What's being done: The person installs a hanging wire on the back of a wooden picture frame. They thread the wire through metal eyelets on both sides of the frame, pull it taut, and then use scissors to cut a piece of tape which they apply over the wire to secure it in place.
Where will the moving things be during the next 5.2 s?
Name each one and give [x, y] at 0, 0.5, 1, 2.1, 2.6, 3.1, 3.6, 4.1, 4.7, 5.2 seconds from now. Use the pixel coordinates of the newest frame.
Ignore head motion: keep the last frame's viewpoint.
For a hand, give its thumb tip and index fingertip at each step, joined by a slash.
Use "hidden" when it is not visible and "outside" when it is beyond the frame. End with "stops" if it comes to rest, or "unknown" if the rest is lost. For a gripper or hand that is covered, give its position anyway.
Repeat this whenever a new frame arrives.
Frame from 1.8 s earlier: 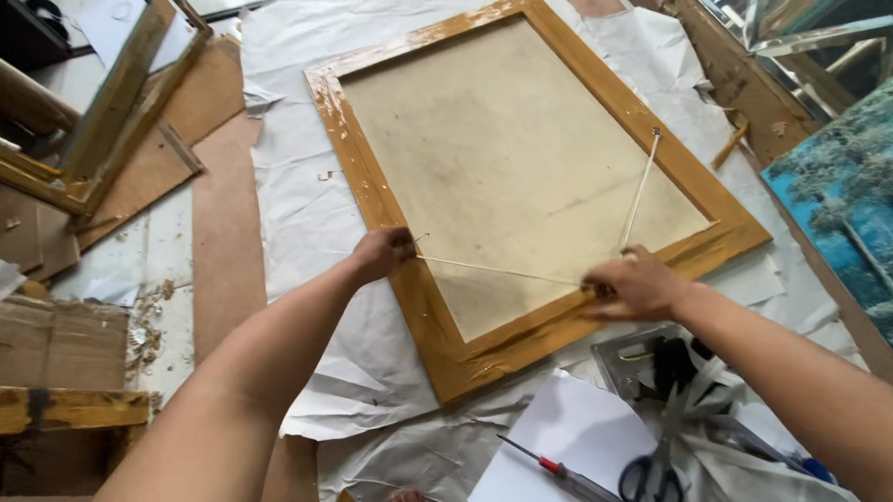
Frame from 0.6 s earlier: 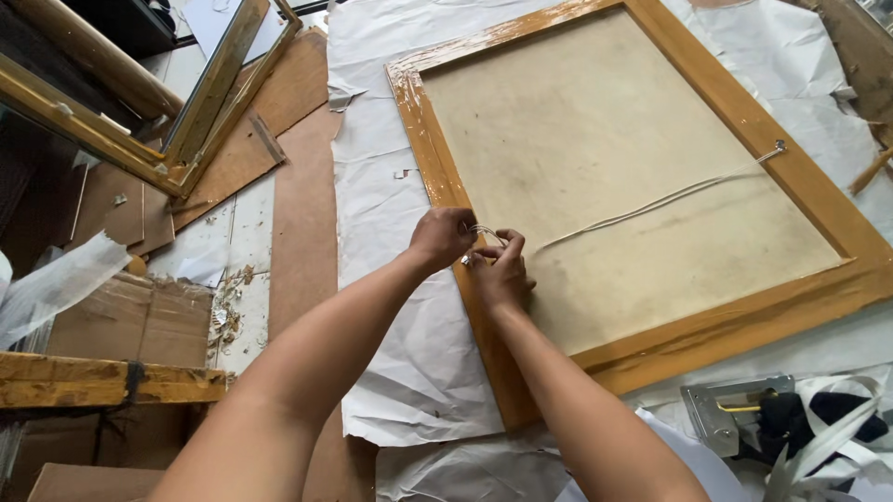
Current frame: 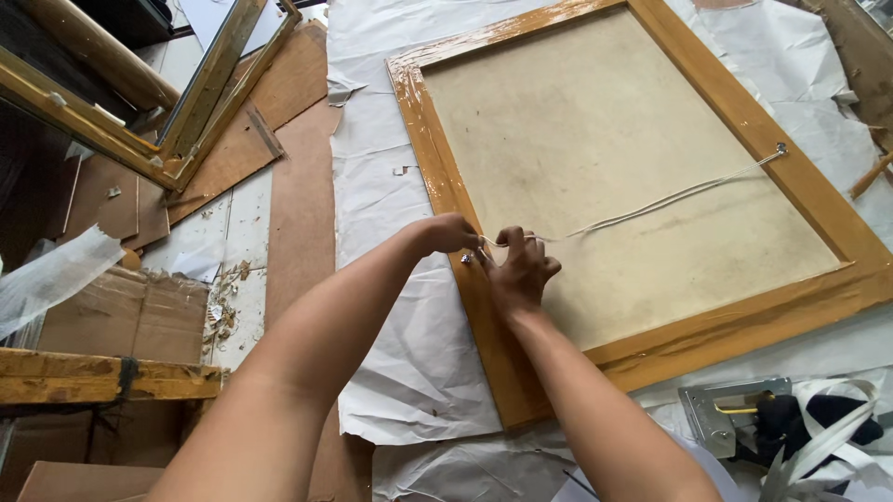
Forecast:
white hanging wire: [614, 220] [614, 222] [602, 227] [671, 246] stops
roll of brown tape: hidden hidden hidden hidden hidden hidden outside [716, 394] [734, 377] [705, 365]
left hand: [479, 245]/[478, 249] [476, 244]/[466, 243] [475, 216]/[473, 219] [627, 253]/[608, 219] [844, 480]/[824, 450] outside outside [705, 442]/[681, 431] [713, 414]/[702, 405] [675, 365]/[683, 363]
right hand: [480, 252]/[501, 241] [473, 243]/[494, 220] [487, 274]/[490, 268] [660, 345]/[669, 344] [878, 448]/[892, 445] outside [643, 440]/[615, 456] [732, 368]/[712, 341] [770, 352]/[754, 323] [766, 362]/[754, 348]

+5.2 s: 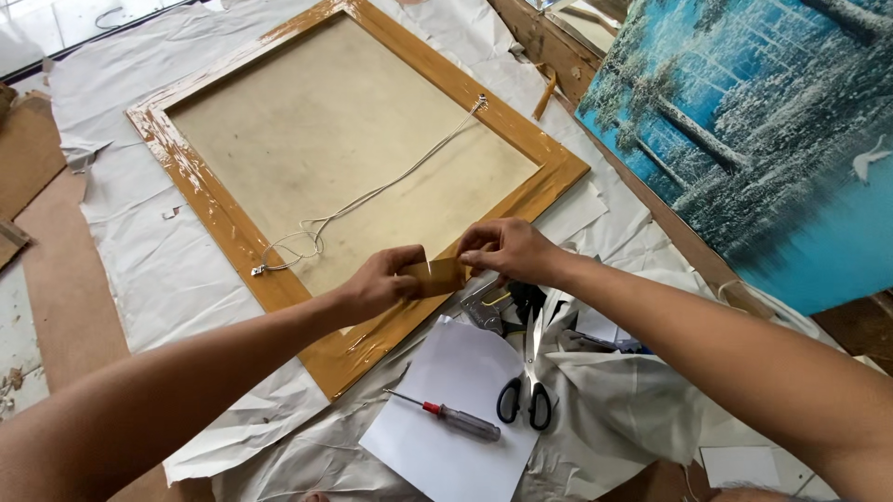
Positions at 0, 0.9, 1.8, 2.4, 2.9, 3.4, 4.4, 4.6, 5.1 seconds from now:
roll of brown tape: [435, 278] [460, 245] [476, 269] [461, 269] [442, 267] [434, 282] [418, 275] stops
black-handled scissors: [529, 378] [529, 378] [529, 378] [529, 378] [535, 389] [503, 275] [527, 287] [522, 288] [540, 279]
left hand: [421, 288]/[429, 283] [480, 226]/[471, 223] [481, 247]/[453, 234] [476, 236]/[475, 205] [455, 235]/[448, 205] [446, 257]/[446, 224] [432, 250]/[432, 212] stops
right hand: [461, 257]/[456, 250] [468, 223]/[487, 195] [482, 208]/[483, 205] [502, 234]/[526, 239] [517, 378]/[546, 386] [512, 284]/[522, 277] [548, 312]/[547, 295] [536, 319]/[534, 278] [556, 289]/[550, 285]

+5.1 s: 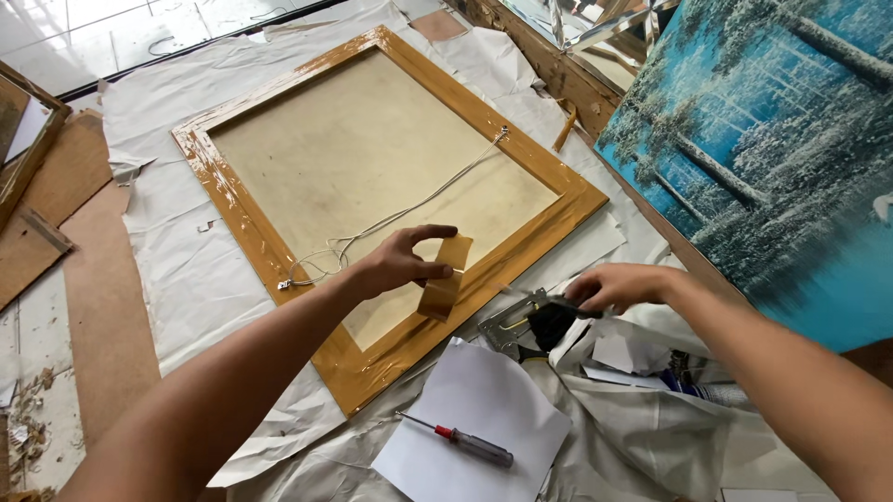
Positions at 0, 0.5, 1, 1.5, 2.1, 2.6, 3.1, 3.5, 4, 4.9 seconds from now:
roll of brown tape: [440, 296] [457, 296] [457, 299] [455, 306] [456, 312] [463, 311] [474, 309] [478, 301] [461, 404] [406, 394]
black-handled scissors: [561, 303] [541, 282] [534, 274] [537, 272] [518, 365] [517, 387] [525, 417] stops
small piece of brown tape: hidden hidden hidden [475, 241] [484, 236] [492, 229] [503, 228] [508, 240] [505, 243] [353, 192]
left hand: [456, 270]/[457, 234] [470, 266]/[476, 228] [472, 269]/[479, 228] [474, 280]/[480, 232] [467, 301]/[474, 228] [473, 294]/[481, 223] [489, 292]/[491, 223] [483, 302]/[496, 232] [487, 373]/[480, 300] [345, 222]/[341, 201]
right hand: [577, 313]/[570, 309] [549, 300]/[535, 291] [534, 287]/[539, 291] [533, 294]/[556, 294] [547, 367]/[550, 366] [549, 390]/[545, 396] [566, 415]/[554, 423] [530, 229]/[500, 268] [509, 237]/[514, 241] [360, 192]/[361, 195]

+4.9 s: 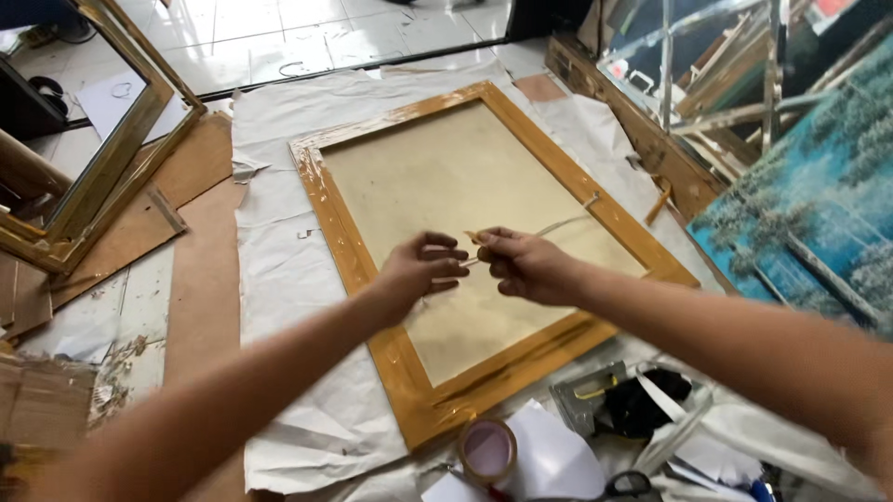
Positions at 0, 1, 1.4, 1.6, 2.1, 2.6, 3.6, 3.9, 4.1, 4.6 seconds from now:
small piece of brown tape: [473, 237] [459, 278] [462, 280] [465, 280] [475, 266] [466, 268] [478, 269] [482, 278] [488, 284] [487, 285]
left hand: [460, 264]/[455, 243] [454, 281]/[440, 268] [452, 277]/[441, 272] [453, 277]/[443, 273] [461, 278]/[448, 271] [474, 281]/[442, 281] [464, 289]/[474, 263] [471, 292]/[476, 275] stops
right hand: [480, 239]/[479, 241] [465, 272]/[463, 275] [469, 273]/[467, 273] [472, 271]/[470, 272] [482, 265]/[477, 266] [478, 268]/[477, 265] [484, 272]/[485, 266] stops

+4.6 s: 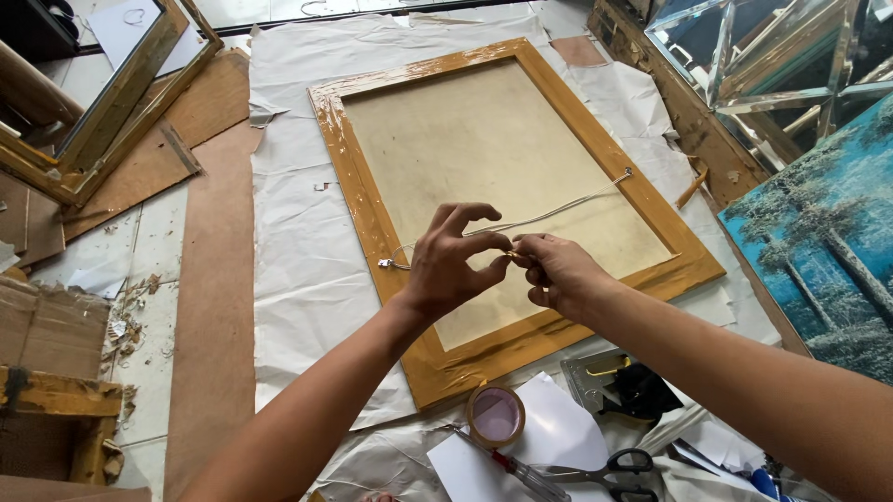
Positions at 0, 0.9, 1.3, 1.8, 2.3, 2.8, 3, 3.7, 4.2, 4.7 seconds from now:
small piece of brown tape: [515, 257] [501, 249] [504, 247] [494, 237] [492, 264] [483, 267] [490, 276] [458, 254] [457, 267] [460, 269]
left hand: [499, 257]/[506, 249] [480, 238]/[484, 226] [498, 240]/[491, 238] [479, 235]/[481, 246] [480, 257]/[480, 262] [471, 260]/[471, 265] [488, 271]/[476, 272] [443, 251]/[450, 254] [451, 266]/[444, 263] [456, 267]/[446, 261]
right hand: [515, 249]/[514, 242] [514, 243]/[515, 240] [509, 238]/[514, 219] [518, 218]/[527, 208] [487, 242]/[491, 248] [485, 236]/[495, 251] [490, 262]/[493, 267] [579, 200]/[570, 210] [524, 319]/[519, 295] [516, 350]/[518, 331]

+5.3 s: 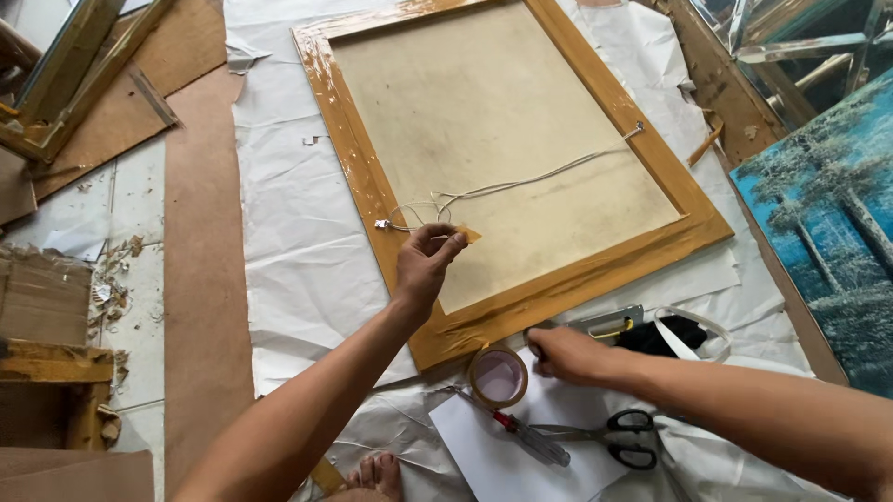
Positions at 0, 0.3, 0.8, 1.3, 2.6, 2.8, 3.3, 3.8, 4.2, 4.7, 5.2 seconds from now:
small piece of brown tape: [470, 234] [483, 235] [480, 236] [474, 240] [480, 200] [468, 202] [430, 213] [422, 213] [421, 214] [417, 210] [417, 206]
torn scrap of brown tape: hidden hidden [531, 357] [645, 277] [647, 295] stops
left hand: [465, 234]/[456, 228] [476, 236]/[468, 230] [473, 239]/[464, 232] [468, 240]/[460, 232] [411, 207]/[408, 204] [425, 182]/[425, 177] [414, 224]/[414, 222] [418, 217]/[419, 216] [420, 219]/[421, 215] [414, 216]/[415, 213] [414, 213]/[414, 210]
right hand: [534, 363]/[538, 350] [536, 368]/[543, 352] [533, 356]/[535, 342] [641, 297]/[651, 283] [487, 189]/[487, 194] [474, 193]/[474, 195] [428, 211]/[428, 199] [421, 216]/[428, 177] [417, 220]/[420, 183] [415, 217]/[419, 190] [412, 218]/[421, 201]

